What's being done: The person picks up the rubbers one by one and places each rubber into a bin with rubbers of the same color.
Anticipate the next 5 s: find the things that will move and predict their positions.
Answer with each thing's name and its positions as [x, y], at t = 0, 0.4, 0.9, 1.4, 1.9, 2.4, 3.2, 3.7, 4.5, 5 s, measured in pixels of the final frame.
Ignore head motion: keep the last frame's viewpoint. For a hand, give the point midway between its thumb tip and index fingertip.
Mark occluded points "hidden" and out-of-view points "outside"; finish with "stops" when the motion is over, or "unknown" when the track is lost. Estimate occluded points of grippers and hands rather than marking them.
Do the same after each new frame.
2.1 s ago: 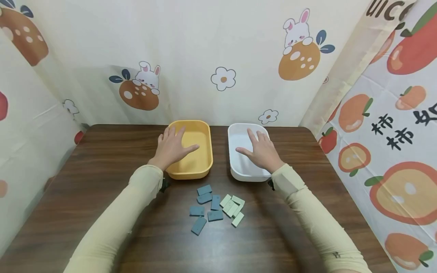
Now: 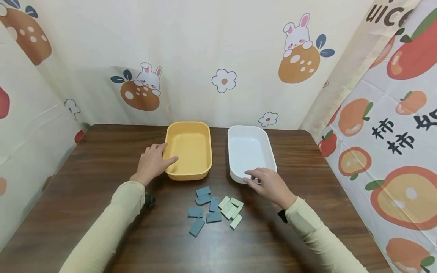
light green rubber: [236, 202] [236, 202] [236, 202] [236, 202] [235, 202] [235, 202] [237, 196] [241, 186] [247, 168] [246, 162]
right hand: [245, 179] [240, 192] [236, 201] [234, 204] [233, 203] [234, 203] [237, 198] [242, 186] [247, 169] [246, 162]

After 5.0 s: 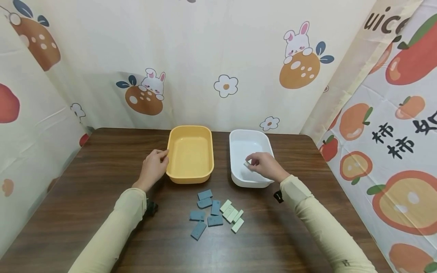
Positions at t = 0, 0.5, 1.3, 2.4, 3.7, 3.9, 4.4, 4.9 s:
left hand: [166, 153] [166, 154] [167, 155] [166, 155] [166, 154] [166, 155] [173, 156] [187, 165]
right hand: [248, 165] [246, 163] [242, 169] [255, 160] [277, 166] stops

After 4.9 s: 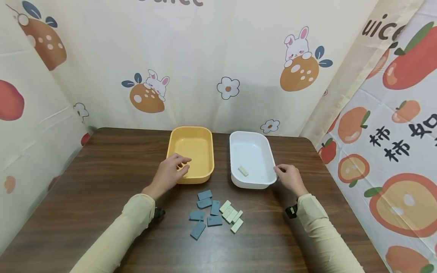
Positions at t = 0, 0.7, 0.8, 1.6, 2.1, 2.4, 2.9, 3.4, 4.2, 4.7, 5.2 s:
dark blue rubber: [205, 195] [205, 195] [205, 195] [205, 195] [207, 197] [205, 198] [204, 197] [206, 196] [201, 180] [193, 170] [193, 173]
left hand: [189, 165] [205, 182] [206, 185] [208, 198] [208, 200] [206, 203] [207, 202] [211, 200] [205, 182] [196, 170] [196, 174]

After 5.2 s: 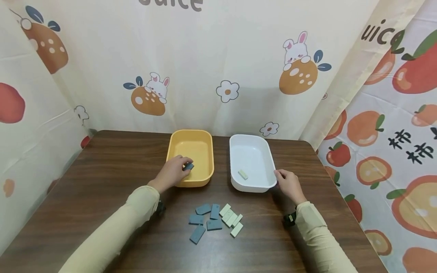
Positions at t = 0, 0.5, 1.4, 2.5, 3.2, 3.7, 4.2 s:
left hand: [191, 168] [190, 170] [189, 167] [183, 164] [169, 163] stops

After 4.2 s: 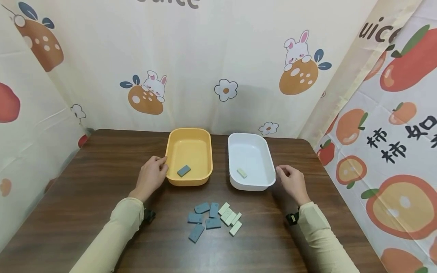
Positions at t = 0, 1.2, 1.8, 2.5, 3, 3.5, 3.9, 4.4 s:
light green rubber: [236, 218] [236, 218] [236, 218] [236, 218] [238, 218] [241, 215] [244, 209] [248, 202]
right hand: [278, 169] [249, 189] [238, 206] [234, 224] [234, 225] [236, 218] [237, 214] [240, 207]

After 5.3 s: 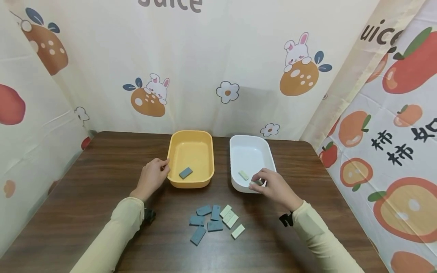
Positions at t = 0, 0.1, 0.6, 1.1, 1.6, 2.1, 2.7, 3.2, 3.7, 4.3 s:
right hand: [251, 187] [252, 185] [253, 181] [252, 184] [252, 185] [249, 183] [256, 172] [269, 168] [278, 168] [277, 174]

